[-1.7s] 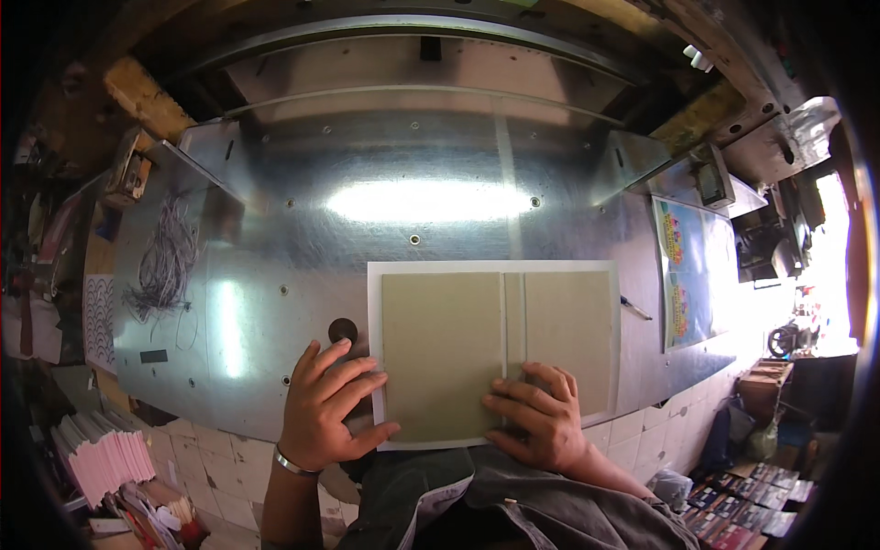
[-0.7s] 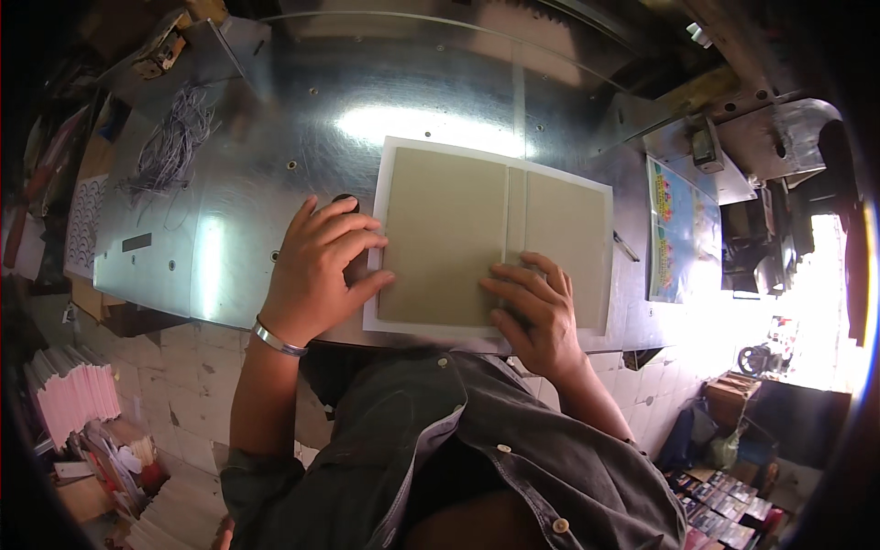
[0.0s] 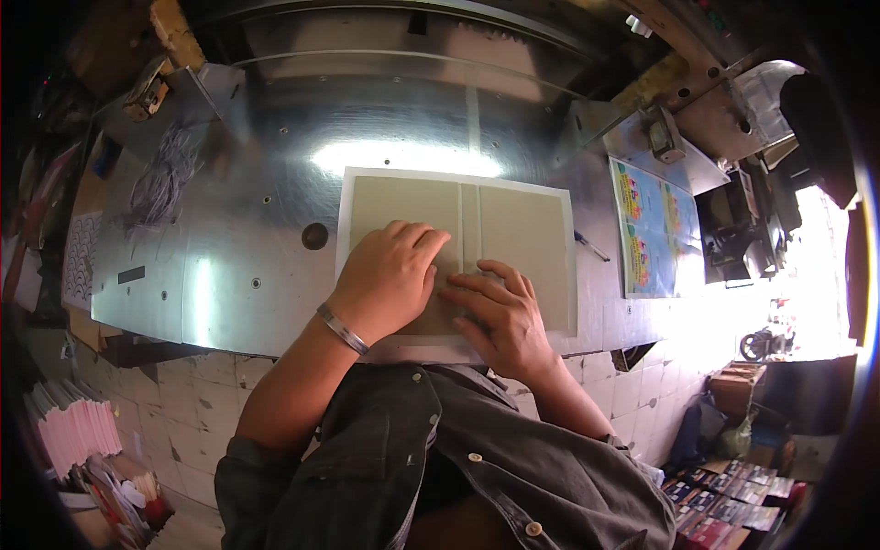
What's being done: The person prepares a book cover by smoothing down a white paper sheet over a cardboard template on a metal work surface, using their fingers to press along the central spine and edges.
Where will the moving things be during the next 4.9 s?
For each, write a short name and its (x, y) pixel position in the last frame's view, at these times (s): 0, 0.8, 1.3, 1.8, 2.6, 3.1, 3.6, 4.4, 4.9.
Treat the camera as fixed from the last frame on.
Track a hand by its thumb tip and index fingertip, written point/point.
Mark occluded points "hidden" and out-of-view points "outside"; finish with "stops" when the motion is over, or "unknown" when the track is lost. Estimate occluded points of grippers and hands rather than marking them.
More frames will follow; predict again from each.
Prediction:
left hand: (429, 265)/(444, 236) (433, 276)/(445, 243) (446, 303)/(457, 245) (443, 309)/(456, 249) stops
right hand: (459, 319)/(447, 288) (498, 290)/(495, 258) (480, 306)/(474, 264) (475, 310)/(468, 269) unknown

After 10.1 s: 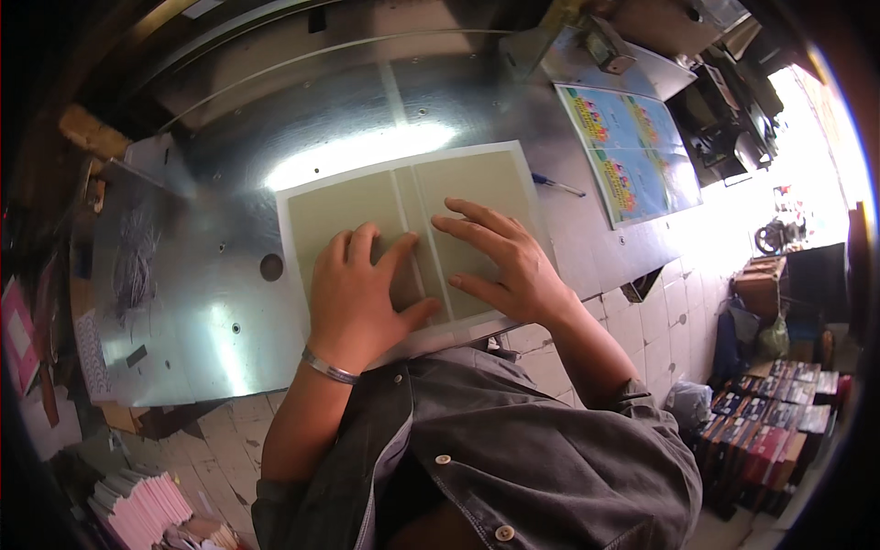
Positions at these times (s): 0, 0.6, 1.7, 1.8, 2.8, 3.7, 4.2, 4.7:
right hand: (456, 275)/(441, 212) (503, 314)/(509, 248) (499, 308)/(502, 257) stops

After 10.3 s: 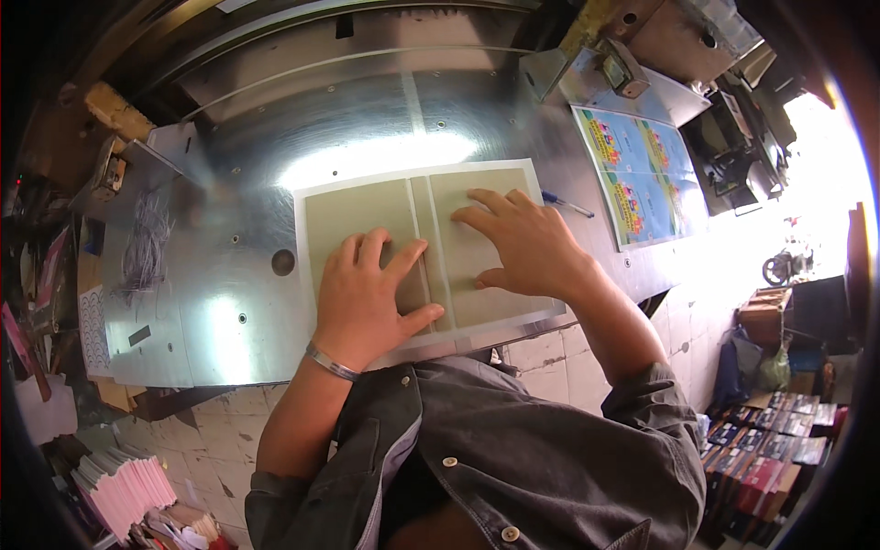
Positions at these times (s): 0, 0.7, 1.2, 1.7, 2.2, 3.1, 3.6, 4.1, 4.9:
left hand: (431, 304)/(420, 241) (433, 304)/(411, 236) (432, 305)/(432, 244) (430, 305)/(439, 250) (424, 305)/(436, 251) unknown
right hand: (482, 279)/(462, 212) (484, 278)/(464, 214) (484, 280)/(471, 221) (485, 279)/(475, 224) (489, 281)/(480, 229) (503, 293)/(492, 232) unknown

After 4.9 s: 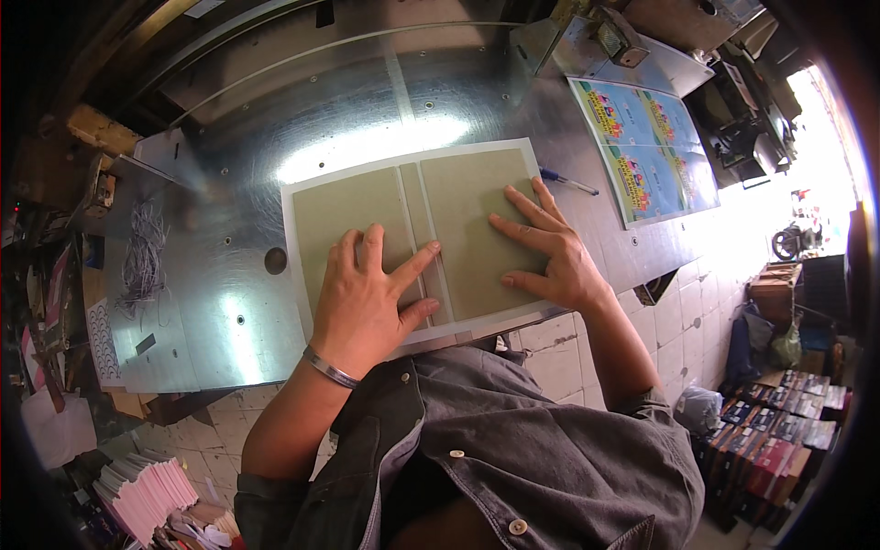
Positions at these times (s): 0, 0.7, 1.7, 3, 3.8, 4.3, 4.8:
large grey cardboard panel: (356, 253) (356, 253) (356, 253) (354, 244) (345, 245) (352, 264) (348, 272)
right hand: (509, 278)/(493, 216) (509, 277)/(495, 214) (501, 267)/(450, 199) (504, 262)/(424, 187) (496, 256)/(411, 186) (500, 274)/(415, 202) (491, 275)/(415, 205)

